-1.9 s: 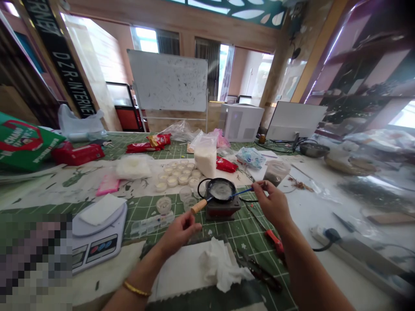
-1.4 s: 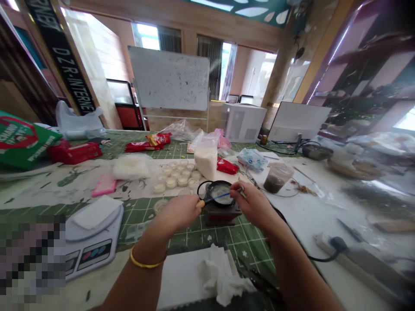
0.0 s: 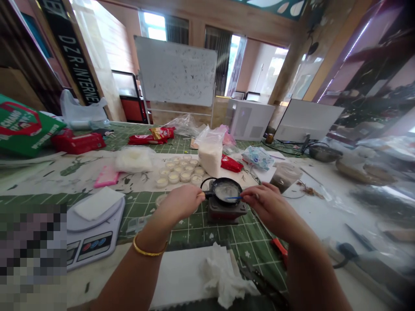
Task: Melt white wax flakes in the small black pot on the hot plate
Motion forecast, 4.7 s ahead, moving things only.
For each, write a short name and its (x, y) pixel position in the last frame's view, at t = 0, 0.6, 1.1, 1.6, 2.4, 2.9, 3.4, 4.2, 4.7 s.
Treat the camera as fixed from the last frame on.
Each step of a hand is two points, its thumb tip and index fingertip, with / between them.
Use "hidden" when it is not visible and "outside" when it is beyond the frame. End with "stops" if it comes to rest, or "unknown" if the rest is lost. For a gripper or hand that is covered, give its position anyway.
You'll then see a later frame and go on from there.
blue-tipped stirring stick: (241, 198) (234, 187) (234, 188) (230, 193) (231, 194) (239, 200) (243, 199) (235, 193) (232, 193)

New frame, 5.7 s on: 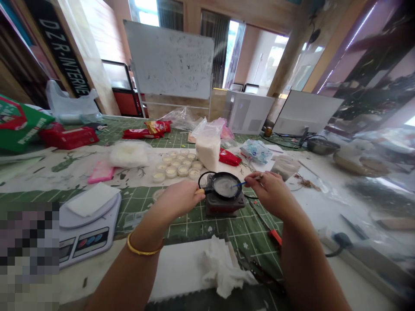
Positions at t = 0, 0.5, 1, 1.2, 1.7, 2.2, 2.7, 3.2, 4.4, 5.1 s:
blue-tipped stirring stick: (245, 181) (240, 177) (235, 188) (248, 183) (245, 180) (232, 184) (244, 189) (244, 177) (236, 178) (245, 185)

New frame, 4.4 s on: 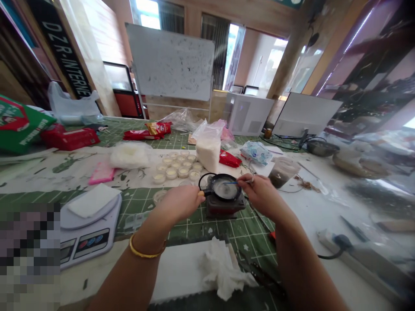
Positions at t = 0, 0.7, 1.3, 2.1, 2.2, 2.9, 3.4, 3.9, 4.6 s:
blue-tipped stirring stick: (239, 181) (248, 188) (247, 185) (234, 194) (239, 184) (246, 185) (231, 188) (245, 195) (244, 196)

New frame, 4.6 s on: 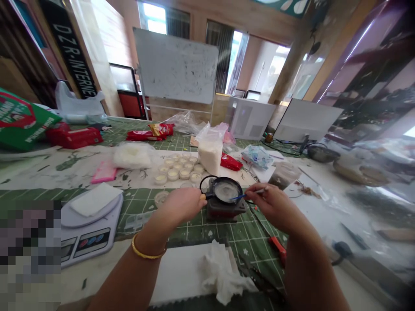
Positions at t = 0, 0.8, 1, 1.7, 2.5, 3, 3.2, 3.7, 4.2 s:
blue-tipped stirring stick: (244, 195) (235, 182) (244, 195) (235, 195) (234, 183) (236, 194) (245, 185) (230, 189) (245, 190)

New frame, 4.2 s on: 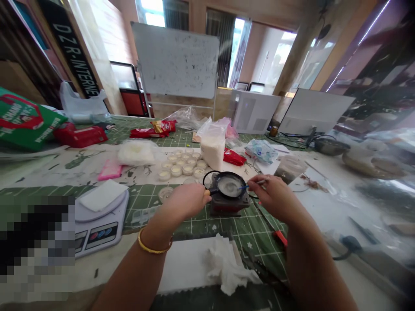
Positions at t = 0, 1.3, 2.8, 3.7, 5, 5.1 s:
blue-tipped stirring stick: (248, 186) (245, 188) (246, 181) (242, 179) (245, 180) (243, 187)

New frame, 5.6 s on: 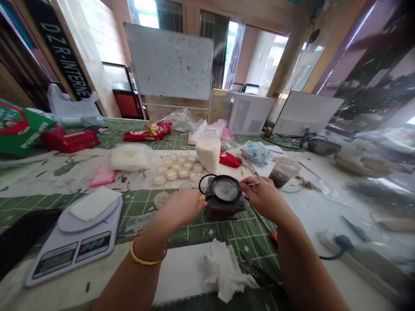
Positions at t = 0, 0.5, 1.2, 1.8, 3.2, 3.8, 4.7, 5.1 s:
blue-tipped stirring stick: (241, 186) (232, 189) (241, 185) (234, 185) (243, 185) (239, 182) (237, 188) (256, 183)
right hand: (240, 187)/(237, 189) (239, 188)/(235, 191) (242, 187)/(239, 190) (239, 187)/(235, 189) (241, 186)/(238, 190) (241, 186)/(238, 188) (244, 189)/(238, 190) (260, 182)/(255, 183)

